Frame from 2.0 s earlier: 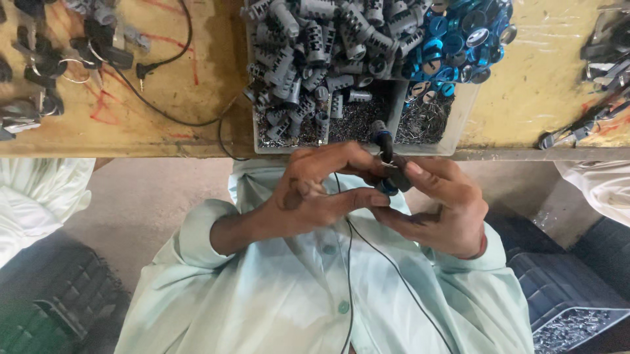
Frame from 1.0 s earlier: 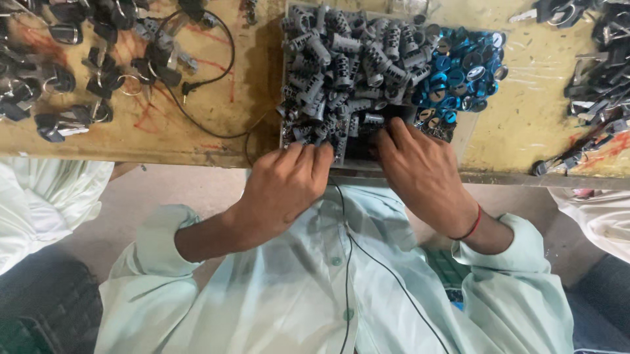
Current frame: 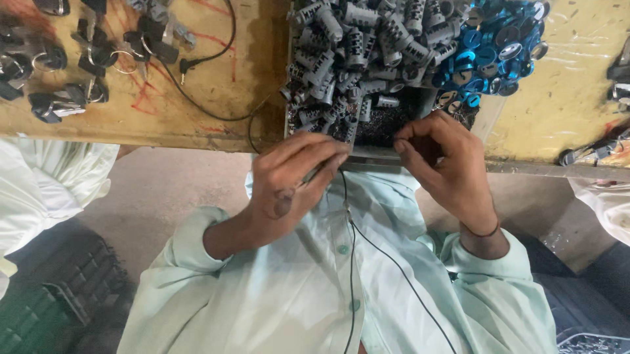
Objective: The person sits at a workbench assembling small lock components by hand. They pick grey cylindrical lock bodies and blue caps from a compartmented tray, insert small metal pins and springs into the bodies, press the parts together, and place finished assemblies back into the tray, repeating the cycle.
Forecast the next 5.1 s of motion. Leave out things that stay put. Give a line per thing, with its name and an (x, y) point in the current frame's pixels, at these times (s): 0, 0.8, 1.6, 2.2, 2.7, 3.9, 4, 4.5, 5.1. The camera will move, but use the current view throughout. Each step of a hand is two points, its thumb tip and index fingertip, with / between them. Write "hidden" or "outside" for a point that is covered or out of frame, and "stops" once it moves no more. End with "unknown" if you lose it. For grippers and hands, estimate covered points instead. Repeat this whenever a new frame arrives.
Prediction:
grey slotted lock body: (388, 101) (388, 101) (388, 101) (388, 101) (388, 101) (386, 102) (392, 107) (393, 175) (389, 174)
left hand: (340, 158)/(344, 147) (390, 173)/(402, 163) (381, 173)/(383, 164) (394, 178)/(398, 174) (389, 182)/(394, 173) (370, 200)/(374, 193) (374, 198)/(377, 190) (375, 189)/(374, 186) (379, 184)/(371, 181)
right hand: (401, 147)/(406, 141) (412, 170)/(401, 176) (437, 145)/(450, 141) (407, 189)/(416, 184) (399, 186)/(414, 180) (398, 121)/(401, 104) (400, 121)/(404, 103) (403, 172)/(399, 159) (406, 170)/(396, 166)

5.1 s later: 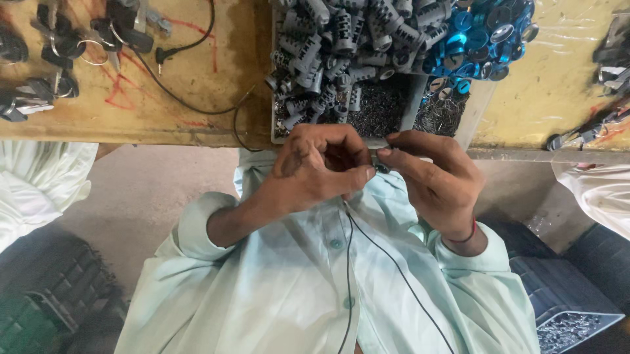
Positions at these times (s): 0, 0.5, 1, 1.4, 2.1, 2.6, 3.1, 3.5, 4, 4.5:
black-headed keys on a ring: hidden hidden hidden hidden hidden hidden (483, 125) (524, 114) (599, 115) (530, 170)
grey slotted lock body: (381, 162) (379, 153) (374, 160) (388, 163) (401, 172) (393, 169) (385, 161) (394, 166) stops
blue lock cap: hidden hidden hidden (447, 144) (423, 160) (402, 173) (393, 165) (402, 169) (406, 175) (405, 169)
left hand: (371, 174)/(363, 171) (370, 155)/(370, 145) (373, 168)/(379, 151) (376, 177)/(394, 169) (388, 184)/(407, 165) (395, 181)/(406, 159) (386, 170)/(396, 150) (394, 177)/(404, 154) (399, 183)/(408, 160) (399, 181)/(406, 161)
right hand: (397, 159)/(387, 154) (407, 164)/(388, 149) (413, 147)/(423, 134) (449, 145)/(457, 123) (401, 174)/(412, 150) (609, 65)/(619, 63) (507, 133)/(514, 113) (511, 120)/(537, 113) (621, 125)/(608, 111) (551, 166)/(573, 141)

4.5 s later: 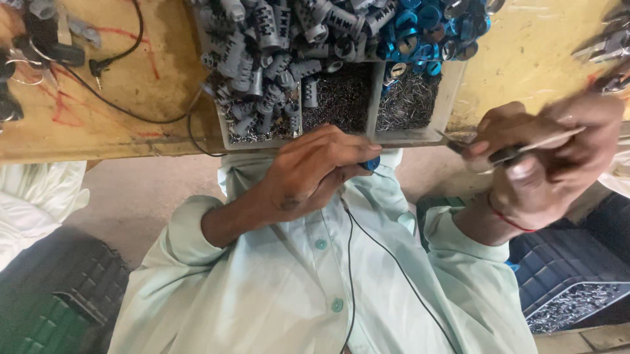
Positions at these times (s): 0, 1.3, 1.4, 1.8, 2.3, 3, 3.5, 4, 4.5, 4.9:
black-headed keys on a ring: (507, 153) (386, 187) (546, 124) (507, 92) stops
grey slotted lock body: (361, 161) (361, 185) (383, 164) (498, 56) stops
blue lock cap: (371, 162) (375, 186) (396, 167) (504, 69) stops
left hand: (370, 173)/(370, 153) (353, 208)/(357, 170) (341, 193)/(336, 154) (265, 153)/(277, 119) (279, 149)/(273, 139) (344, 160)/(352, 146) (341, 162)/(343, 150) (338, 155)/(341, 144) (350, 161)/(352, 151) (350, 174)/(351, 162)
right hand: (532, 147)/(554, 118) (411, 183)/(409, 135) (492, 136)/(523, 95) (365, 129)/(374, 119) (349, 122)/(349, 112) (366, 155)/(359, 153) (360, 154)/(367, 131) (422, 109)/(423, 109) (370, 171)/(379, 159) (365, 179)/(371, 167)

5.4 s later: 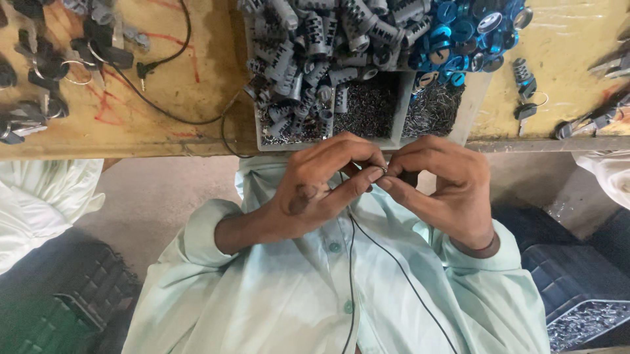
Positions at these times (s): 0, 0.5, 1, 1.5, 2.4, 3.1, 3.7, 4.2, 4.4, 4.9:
grey slotted lock body: hidden hidden hidden (389, 161) (382, 158) (376, 166) (383, 167) (388, 171) (389, 173) (380, 179)
blue lock cap: hidden hidden hidden hidden hidden hidden (432, 140) (433, 159) (406, 169) (389, 177)
left hand: (377, 173)/(378, 161) (368, 167)/(372, 156) (351, 177)/(356, 174) (363, 188)/(366, 182) (370, 169)/(360, 169) (383, 175)/(380, 160) (370, 181)/(389, 170) (382, 182)/(385, 176) (385, 186)/(382, 180) (381, 193)/(394, 178)
right hand: (386, 182)/(393, 171) (380, 163)/(399, 153) (367, 155)/(368, 136) (396, 165)/(394, 143) (405, 165)/(383, 151) (393, 163)/(403, 138) (453, 131)/(449, 120) (438, 157)/(443, 146) (412, 180)/(425, 165) (397, 184)/(409, 161)

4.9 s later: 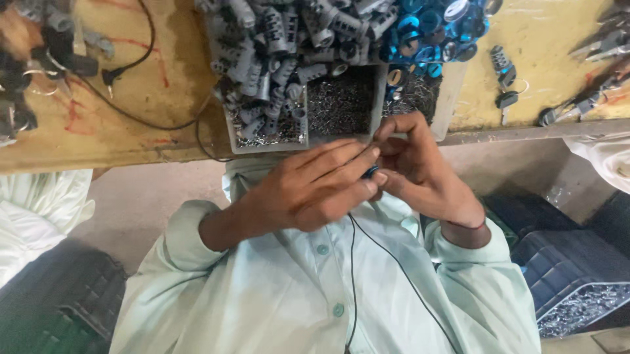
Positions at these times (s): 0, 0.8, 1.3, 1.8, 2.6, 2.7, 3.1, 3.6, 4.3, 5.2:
black-headed keys on a ring: (508, 93) (491, 154) (376, 156) hidden hidden hidden hidden hidden hidden hidden
grey slotted lock body: (499, 58) (522, 110) (363, 98) hidden hidden hidden hidden hidden hidden hidden
blue lock cap: (505, 70) (519, 122) (363, 115) hidden hidden hidden hidden hidden hidden hidden
left hand: (363, 189)/(373, 173) (378, 181)/(381, 157) (367, 192)/(368, 172) (276, 161)/(284, 132) (296, 149)/(297, 135) (309, 146)/(302, 136) (350, 158)/(353, 144) (348, 169)/(361, 158) (346, 167)/(345, 153) (347, 164)/(347, 151)
right hand: (380, 179)/(392, 155) (472, 151)/(507, 139) (371, 207)/(373, 158) (367, 120)/(364, 107) (363, 120)/(366, 110) (366, 125)/(369, 118) (373, 155)/(369, 149) (369, 162)/(366, 159) (364, 161)/(370, 151) (363, 158)/(370, 148)

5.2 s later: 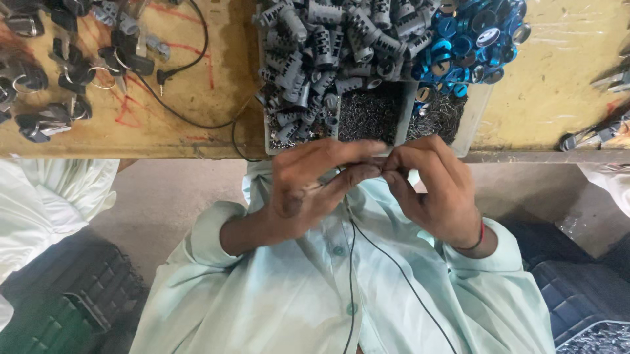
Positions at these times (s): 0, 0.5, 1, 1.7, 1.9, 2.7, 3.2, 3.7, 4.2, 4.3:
grey slotted lock body: (348, 86) (348, 86) (348, 86) (348, 86) (348, 86) (348, 86) (348, 84) (374, 169) (381, 162) (376, 176)
left hand: (374, 173)/(375, 160) (381, 181)/(379, 173) (379, 180)/(382, 167) (383, 192)/(384, 180) (382, 193)/(383, 183) (362, 192)/(370, 181) (365, 201)/(369, 194) (367, 180)/(360, 175) (380, 187)/(373, 159) (381, 187)/(377, 162)
right hand: (388, 169)/(395, 160) (436, 138)/(444, 130) (414, 177)/(419, 169) (395, 199)/(402, 193) (396, 201)/(401, 194) (375, 195)/(384, 191) (371, 109)/(363, 88) (391, 163)/(383, 154) (395, 168)/(394, 151) (384, 184)/(394, 163)

